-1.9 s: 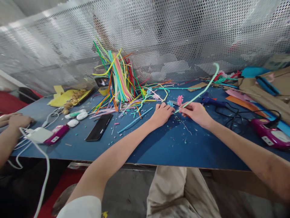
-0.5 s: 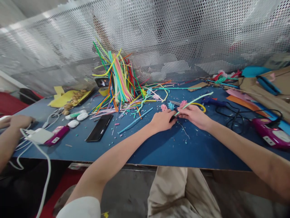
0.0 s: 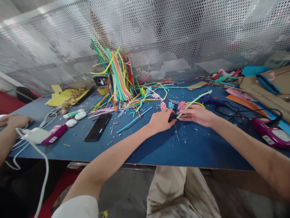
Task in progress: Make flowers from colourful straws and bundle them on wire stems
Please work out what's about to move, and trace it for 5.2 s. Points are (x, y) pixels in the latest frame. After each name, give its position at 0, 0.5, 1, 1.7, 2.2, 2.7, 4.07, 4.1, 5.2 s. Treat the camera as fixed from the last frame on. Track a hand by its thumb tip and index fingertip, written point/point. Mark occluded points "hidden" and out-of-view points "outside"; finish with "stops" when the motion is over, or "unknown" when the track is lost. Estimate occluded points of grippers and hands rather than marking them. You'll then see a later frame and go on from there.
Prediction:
bunch of pink and blue straw flowers on a wire stem: (172, 110) (176, 107) (181, 105) (172, 99) (175, 100) (181, 102) stops
long mint green pipe cleaner: (193, 101) (195, 100) (212, 92) (220, 98) (212, 101) (205, 100) stops
left hand: (176, 120)/(174, 115) (179, 117)/(174, 115) (180, 112)/(183, 112) (177, 108)/(176, 106) (180, 111)/(178, 109) (184, 116)/(182, 113) (180, 111)/(178, 112) stops
right hand: (180, 110)/(181, 111) (181, 105)/(182, 106) (188, 103)/(188, 103) (185, 102)/(186, 101) (185, 102)/(188, 102) (183, 105)/(186, 106) (182, 108)/(186, 101) (182, 108)/(186, 102) (181, 106)/(182, 110)

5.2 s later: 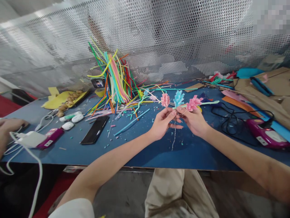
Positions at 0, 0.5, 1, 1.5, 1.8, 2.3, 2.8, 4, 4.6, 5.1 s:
bunch of pink and blue straw flowers on a wire stem: (178, 104) (179, 104) (179, 105) (179, 106) (178, 106) (176, 110) (177, 113) stops
long mint green pipe cleaner: (201, 104) (195, 102) (206, 109) (217, 132) (215, 135) (216, 153) (200, 149) (199, 141) (202, 140) (202, 141)
left hand: (178, 113)/(176, 113) (176, 110)/(174, 114) (177, 110)/(174, 113) (175, 110)/(173, 111) (173, 110)/(171, 111) (175, 113)/(172, 115) (175, 116)/(174, 117) (174, 116)/(173, 118) stops
right hand: (177, 108)/(178, 113) (176, 109)/(178, 115) (177, 110)/(179, 112) (179, 110)/(184, 112) (184, 110)/(185, 113) (181, 114)/(175, 111) (180, 117)/(173, 114) (181, 117)/(173, 117) (181, 116)/(174, 115) (179, 117)/(176, 114)

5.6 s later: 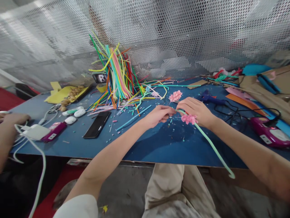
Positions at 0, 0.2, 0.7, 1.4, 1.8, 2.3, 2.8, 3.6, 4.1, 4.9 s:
bunch of pink and blue straw flowers on a wire stem: (180, 109) (180, 109) (181, 108) (185, 101) (185, 104) (186, 103) (186, 102) (184, 102) (181, 108) (181, 109)
long mint green pipe cleaner: (208, 139) (207, 138) (211, 137) (236, 122) (224, 139) (232, 137) (229, 129) (236, 97) (215, 95) (207, 94)
left hand: (177, 112)/(175, 115) (178, 109)/(176, 114) (178, 110)/(178, 114) (179, 108)/(178, 105) (178, 105)/(177, 105) (179, 107)/(179, 108) (178, 108)/(177, 109) (174, 106)/(171, 106) (177, 110)/(175, 108) (177, 110)/(176, 108)
right hand: (180, 112)/(177, 111) (181, 112)/(177, 112) (181, 112)/(178, 111) (182, 105)/(181, 105) (179, 109)/(178, 107) (180, 109)/(180, 108) (181, 108)/(180, 109) (182, 105)/(181, 108) (180, 105)/(179, 109) (178, 107)/(177, 108)

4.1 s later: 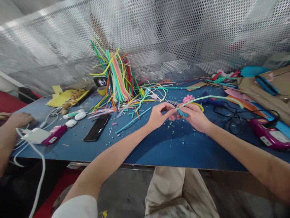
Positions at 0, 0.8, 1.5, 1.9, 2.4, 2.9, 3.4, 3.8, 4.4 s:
long mint green pipe cleaner: (213, 97) (205, 97) (201, 104) (207, 98) (229, 101) (222, 94) (212, 93) (206, 97) (226, 94)

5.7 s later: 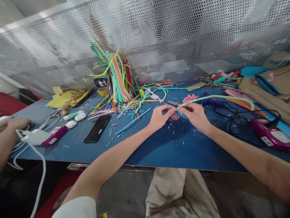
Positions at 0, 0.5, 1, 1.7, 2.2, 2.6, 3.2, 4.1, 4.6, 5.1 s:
bunch of pink and blue straw flowers on a wire stem: (179, 111) (178, 112) (179, 117) (180, 124) (180, 132) (177, 132) (177, 123) (174, 119) stops
long mint green pipe cleaner: (217, 96) (229, 96) (183, 134) (222, 72) (181, 88) (191, 78) (145, 110) (187, 148) (169, 80) (190, 76)
left hand: (176, 109)/(176, 111) (175, 108)/(175, 111) (179, 112)/(177, 115) (180, 119)/(174, 124) (183, 130)/(176, 131) (181, 128)/(176, 129) (171, 112)/(170, 111) (176, 114)/(176, 111) (175, 113)/(175, 112) (176, 118)/(177, 114)
right hand: (178, 109)/(177, 109) (179, 108)/(177, 108) (180, 111)/(179, 110) (178, 118)/(177, 116) (179, 127)/(177, 123) (178, 126)/(177, 124) (180, 112)/(179, 113) (179, 116)/(176, 112) (177, 113)/(177, 114) (177, 112)/(178, 112)

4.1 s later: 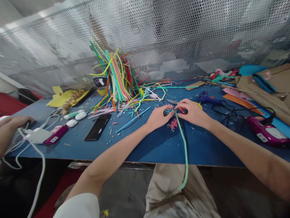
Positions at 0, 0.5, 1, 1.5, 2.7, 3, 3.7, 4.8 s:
bunch of pink and blue straw flowers on a wire stem: (173, 117) (172, 119) (172, 119) (171, 119) (170, 117) (166, 113) (160, 101) (168, 105)
long mint green pipe cleaner: (185, 145) (168, 79) (189, 75) (184, 80) (224, 109) (217, 125) (172, 129) (176, 112)
left hand: (175, 112)/(174, 110) (174, 111)/(173, 110) (175, 116)/(175, 112) (175, 115)/(174, 114) (175, 110)/(173, 113) (171, 106)/(170, 108) (163, 96)/(161, 97) (170, 103)/(170, 103)
right hand: (178, 114)/(174, 110) (176, 111)/(176, 112) (176, 110)/(177, 110) (176, 108)/(178, 112) (178, 111)/(178, 112) (184, 104)/(179, 103) (166, 120)/(162, 123) (175, 112)/(173, 111)

